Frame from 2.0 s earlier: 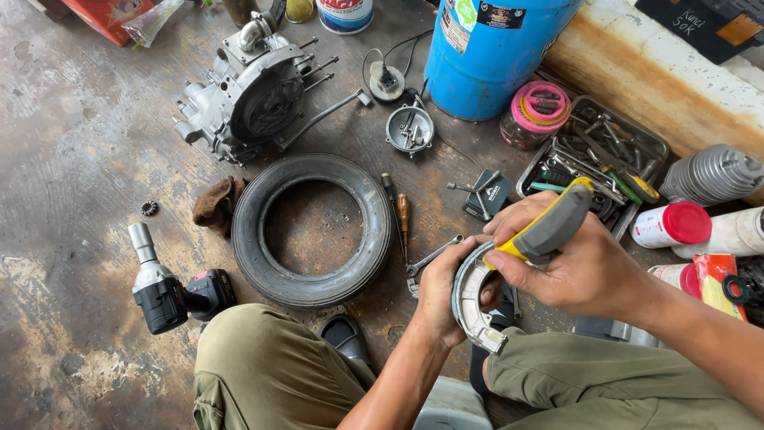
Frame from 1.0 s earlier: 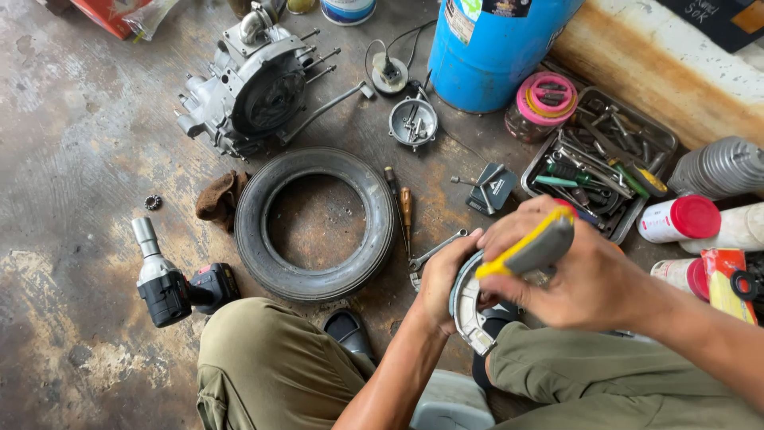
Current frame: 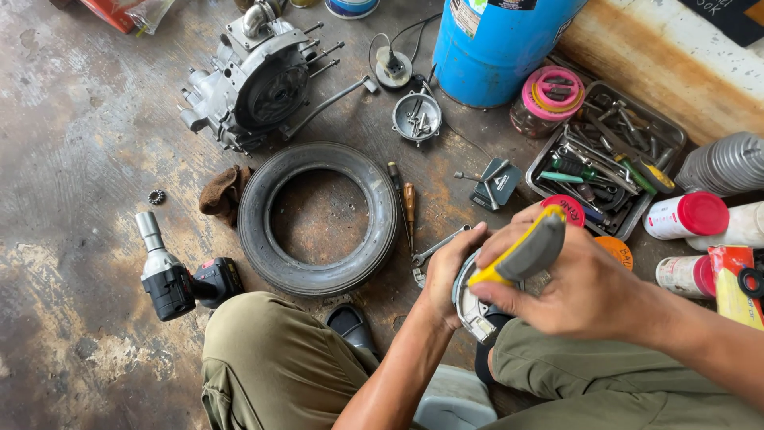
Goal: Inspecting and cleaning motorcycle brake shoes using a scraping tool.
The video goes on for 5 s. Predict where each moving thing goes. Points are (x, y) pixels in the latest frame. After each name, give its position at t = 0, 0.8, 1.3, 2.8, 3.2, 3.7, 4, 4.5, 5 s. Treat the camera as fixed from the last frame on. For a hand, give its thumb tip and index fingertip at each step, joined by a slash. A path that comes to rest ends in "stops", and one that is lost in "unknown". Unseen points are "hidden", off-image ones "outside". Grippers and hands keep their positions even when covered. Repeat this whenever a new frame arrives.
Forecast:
curved silver brake shoe: (464, 301) (465, 298) (464, 300) (480, 280) (479, 279) (492, 281) (503, 284) (528, 289) (490, 302)
yellow and grey utility knife: (522, 253) (523, 237) (520, 251) (603, 187) (594, 178) (618, 164) (568, 208) (559, 217) (548, 223)
left hand: (474, 228)/(496, 238) (471, 229)/(490, 243) (472, 228)/(492, 240) (466, 223)/(497, 211) (462, 225)/(495, 212) (467, 229)/(489, 204) (476, 235)/(486, 204) (500, 237)/(489, 221) (483, 239)/(479, 224)
right hand: (486, 295)/(486, 274) (488, 280)/(488, 261) (484, 300)/(485, 277) (541, 217)/(541, 199) (539, 207)/(544, 193) (551, 185)/(555, 165) (532, 213)/(527, 180) (524, 236)/(525, 184) (508, 245)/(510, 195)

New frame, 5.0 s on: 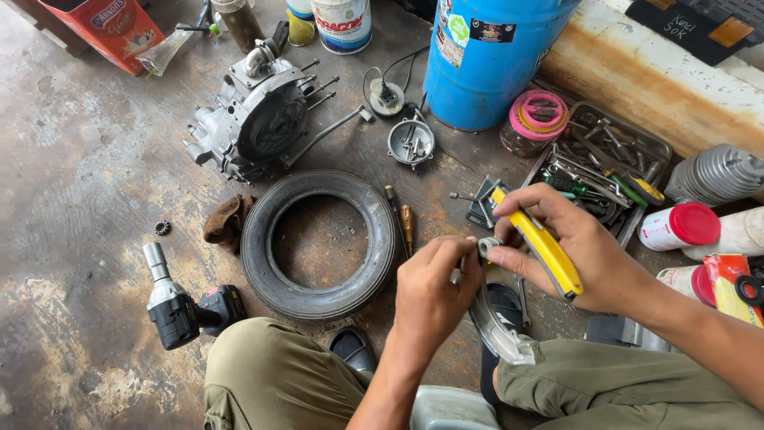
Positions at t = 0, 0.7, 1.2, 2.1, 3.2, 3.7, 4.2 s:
curved silver brake shoe: (485, 320) (481, 327) (505, 329) (505, 277) (491, 264) stops
yellow and grey utility knife: (537, 241) (530, 257) (560, 247) (582, 251) (590, 269) (582, 276) (600, 275)
left hand: (476, 258)/(471, 244) (472, 260)/(472, 244) (461, 249)/(469, 252) (483, 255)/(474, 223) (500, 267)/(477, 221) (503, 269)/(478, 222) (508, 271)/(478, 219)
right hand: (501, 263)/(499, 215) (496, 268)/(499, 229) (513, 263)/(517, 215) (519, 260)/(511, 233) (522, 272)/(525, 249) (516, 269)/(519, 250) (527, 270)/(534, 254)

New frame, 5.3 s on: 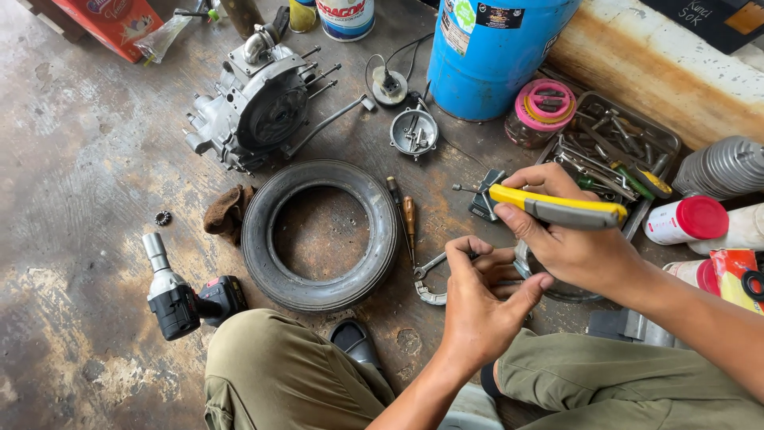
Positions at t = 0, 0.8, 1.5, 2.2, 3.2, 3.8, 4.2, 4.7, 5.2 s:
curved silver brake shoe: (540, 282) (552, 292) (513, 302) (502, 300) (481, 257) (480, 262) (484, 301) (484, 307) (482, 309)
yellow and grey utility knife: (557, 209) (589, 208) (670, 183) (657, 217) (591, 226) (615, 259) (621, 220) (619, 213) (577, 232)
left hand: (545, 284)/(486, 253) (416, 222)/(435, 250) (506, 267)/(507, 237) (494, 260)/(499, 231) (491, 269)/(486, 234) (489, 264)/(497, 229) (481, 256)/(486, 220) (480, 288)/(497, 221) (469, 244)/(504, 226)
right hand: (506, 216)/(511, 186) (523, 228)/(518, 210) (601, 190)/(588, 163) (564, 242)/(564, 209) (550, 215)/(537, 190) (549, 244)/(552, 200) (539, 247)/(537, 223) (539, 243)/(537, 217) (518, 264)/(513, 241)

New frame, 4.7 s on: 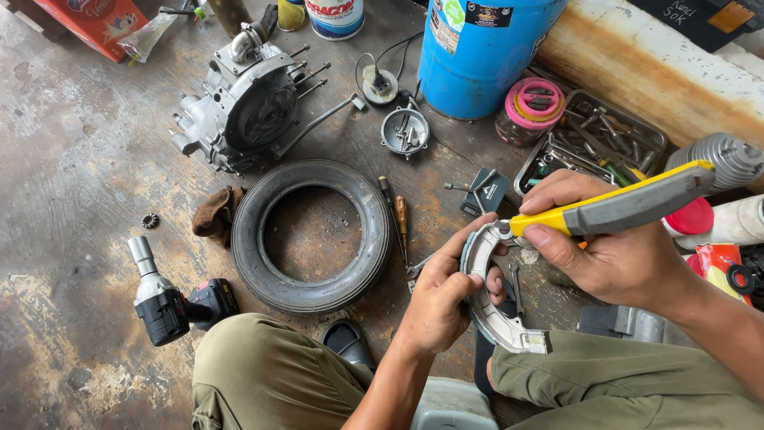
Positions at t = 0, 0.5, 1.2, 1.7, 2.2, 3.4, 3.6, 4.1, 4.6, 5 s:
curved silver brake shoe: (480, 303) (479, 305) (475, 308) (469, 309) (467, 314) (464, 314) (464, 312) (463, 304) (470, 300) (473, 286)
yellow and grey utility knife: (615, 208) (573, 227) (539, 238) (540, 230) (536, 242) (520, 255) (519, 253) (612, 192) (580, 227) (578, 222)
left hand: (476, 284)/(493, 217) (465, 241)/(500, 223) (426, 235)/(498, 234) (416, 231)/(496, 237) (410, 234)/(497, 233) (407, 229)/(500, 229) (409, 228)/(501, 237) (405, 225)/(503, 233) (409, 226)/(507, 225) (444, 233)/(498, 219)
right hand: (534, 239)/(533, 212) (514, 260)/(509, 237) (497, 266)/(494, 248) (496, 260)/(495, 246) (486, 279)/(479, 263) (477, 289)/(476, 281) (475, 289)/(475, 277) (536, 200)/(530, 172) (527, 229)/(511, 205) (532, 233)/(509, 196)

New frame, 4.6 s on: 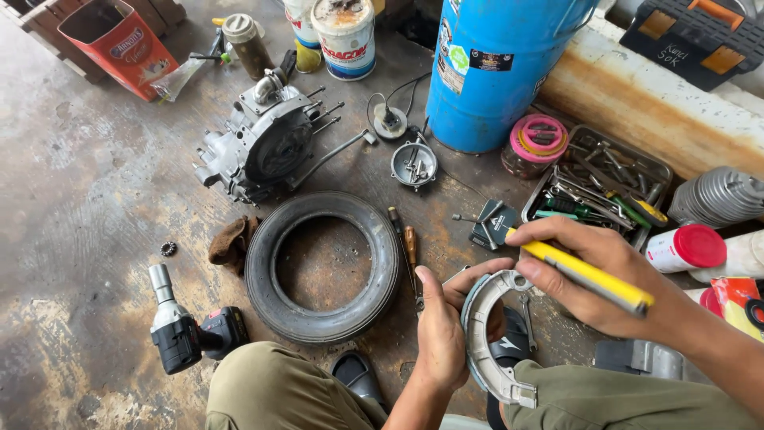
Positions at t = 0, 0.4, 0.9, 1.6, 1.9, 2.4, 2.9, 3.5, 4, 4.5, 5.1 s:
curved silver brake shoe: (476, 340) (479, 326) (492, 308) (484, 316) (485, 311) (476, 322) (471, 327) (475, 331) (476, 329) (468, 325) (477, 321)
yellow and grey utility knife: (581, 271) (579, 265) (572, 275) (551, 265) (537, 266) (520, 267) (518, 270) (523, 268) (523, 266) (527, 266) (515, 266)
left hand: (416, 266)/(512, 265) (450, 273)/(502, 260) (502, 289)/(496, 262) (482, 280)/(486, 257) (482, 281)/(478, 264) (477, 280)/(475, 269) (483, 286)/(482, 270) (491, 291)/(488, 277) (491, 296)/(490, 274) (423, 271)/(482, 260) (443, 289)/(472, 258)
right hand: (530, 271)/(513, 247) (536, 275)/(512, 239) (526, 284)/(509, 240) (570, 252)/(534, 207) (526, 258)/(503, 254) (499, 285)/(483, 272) (495, 288)/(483, 277) (499, 290)/(485, 283) (502, 286)/(487, 281) (512, 290)/(488, 273) (491, 283)/(483, 276)

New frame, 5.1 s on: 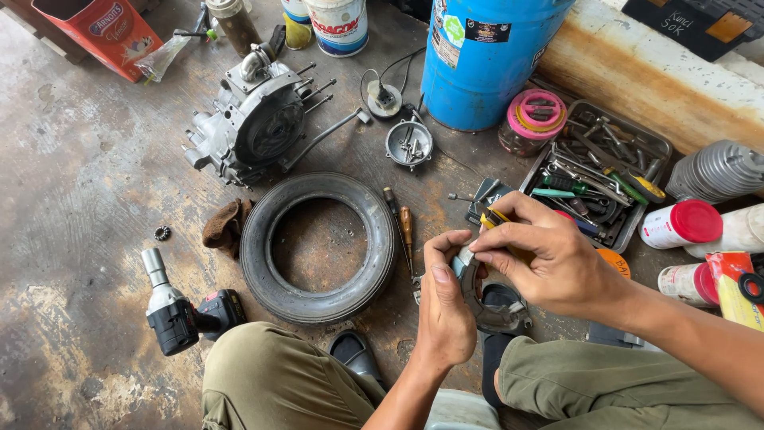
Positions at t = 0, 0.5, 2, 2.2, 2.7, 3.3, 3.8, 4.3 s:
curved silver brake shoe: (473, 299) (470, 299) (490, 299) (492, 300) (497, 304) (495, 306) (517, 314) (546, 314)
yellow and grey utility knife: (512, 242) (530, 238) (517, 242) (517, 245) (521, 245) (510, 251) (527, 254) (526, 250)
left hand: (437, 266)/(468, 234) (423, 262)/(467, 231) (464, 255)/(463, 244) (463, 253)/(460, 240) (472, 256)/(470, 241) (460, 257)/(455, 244) (472, 265)/(466, 252) (481, 270)/(480, 259)
right hand: (487, 260)/(479, 253) (512, 225)/(504, 222) (483, 268)/(491, 246) (484, 267)/(493, 247) (491, 261)/(500, 244) (482, 266)/(488, 249) (499, 246)/(501, 241) (502, 244)/(504, 244)

